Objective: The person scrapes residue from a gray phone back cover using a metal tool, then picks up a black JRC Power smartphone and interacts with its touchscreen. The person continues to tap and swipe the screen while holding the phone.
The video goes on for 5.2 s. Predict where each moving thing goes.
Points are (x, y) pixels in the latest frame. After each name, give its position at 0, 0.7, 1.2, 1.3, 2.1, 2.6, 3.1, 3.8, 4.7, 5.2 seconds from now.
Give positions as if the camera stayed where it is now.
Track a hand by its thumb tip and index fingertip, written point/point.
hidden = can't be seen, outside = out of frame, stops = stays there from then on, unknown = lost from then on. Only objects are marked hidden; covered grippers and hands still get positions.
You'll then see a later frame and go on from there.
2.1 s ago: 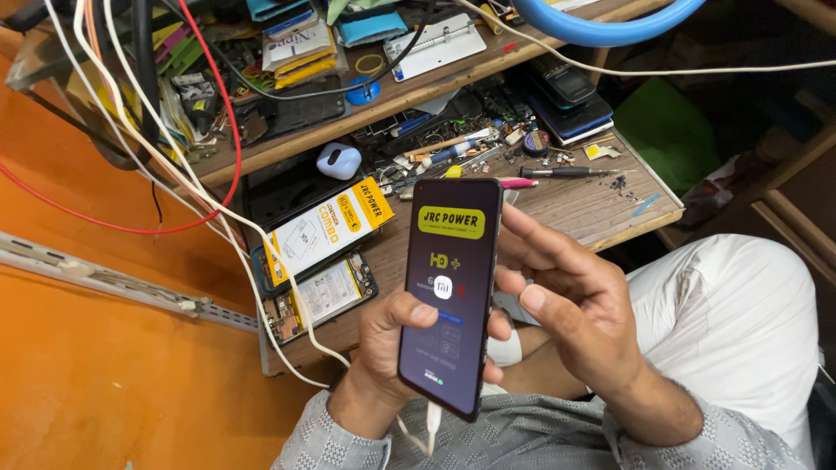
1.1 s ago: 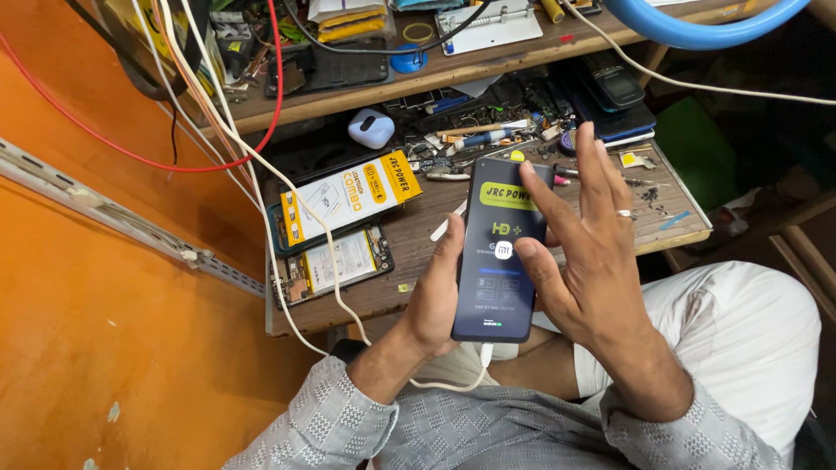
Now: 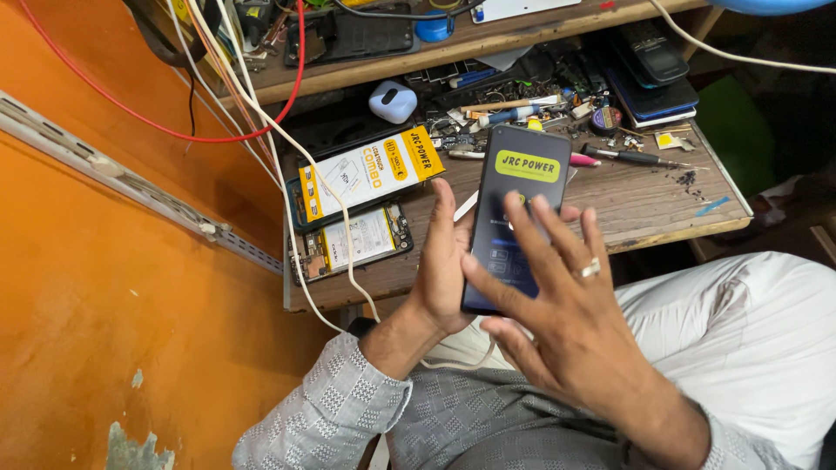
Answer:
black JRC Power smartphone: (515, 222) (528, 237) (529, 240) (535, 243) (520, 237) (503, 218) (497, 210) (480, 198) (487, 203) (478, 200)
left hand: (429, 183)/(538, 188) (453, 193)/(551, 207) (460, 200)/(551, 217) (484, 204)/(565, 230) (466, 189)/(565, 197) (443, 178)/(535, 177) (440, 174)/(527, 159) (424, 165)/(515, 157) (428, 179)/(513, 164) (420, 173)/(500, 152)
right hand: (485, 324)/(466, 268) (527, 226)/(505, 183) (532, 250)/(502, 197) (559, 221)/(525, 166) (653, 188)/(593, 138) (613, 231)/(560, 178) (587, 262)/(543, 212) (579, 298)/(533, 262) (511, 300)/(541, 267) (531, 293)/(541, 274)

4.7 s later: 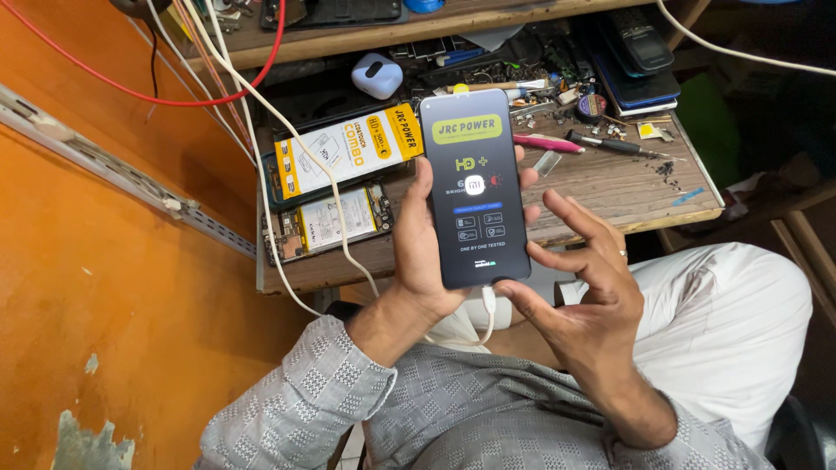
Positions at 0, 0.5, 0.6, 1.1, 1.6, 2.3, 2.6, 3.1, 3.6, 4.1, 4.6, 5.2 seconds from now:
black JRC Power smartphone: (475, 188) (467, 183) (467, 183) (472, 184) (478, 192) (484, 193) (486, 195) (484, 201) (491, 206) (511, 227) (492, 209) (502, 211)
left hand: (415, 160)/(505, 147) (406, 152)/(492, 133) (405, 151)/(494, 135) (409, 151)/(508, 146) (416, 154)/(517, 149) (427, 167)/(504, 149) (423, 168)/(504, 153) (412, 175)/(502, 164) (414, 183)/(501, 175) (462, 195)/(528, 193) (436, 175)/(515, 173) (442, 177)/(531, 169)
right hand: (496, 290)/(529, 256) (517, 283)/(529, 263) (515, 284)/(530, 265) (516, 291)/(525, 234) (507, 303)/(527, 212) (469, 305)/(538, 175) (462, 310)/(537, 178) (457, 309)/(518, 188) (468, 267)/(525, 148) (479, 161)/(568, 45) (504, 231)/(514, 155) (518, 275)/(507, 237)

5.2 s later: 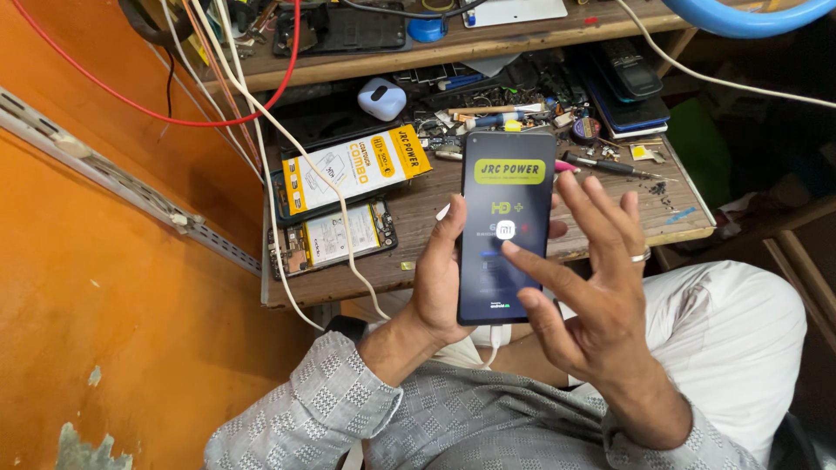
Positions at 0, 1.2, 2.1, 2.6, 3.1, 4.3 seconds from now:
black JRC Power smartphone: (506, 228) (509, 231) (496, 223) (489, 212) (480, 199) (499, 214)
left hand: (449, 195)/(533, 188) (449, 190)/(543, 190) (446, 190)/(508, 185) (437, 182)/(501, 172) (447, 164)/(514, 162) (447, 170)/(531, 174)
right hand: (522, 289)/(511, 253) (529, 282)/(520, 234) (507, 278)/(506, 244) (501, 240)/(497, 229) (495, 223)/(519, 201) (531, 263)/(526, 215)

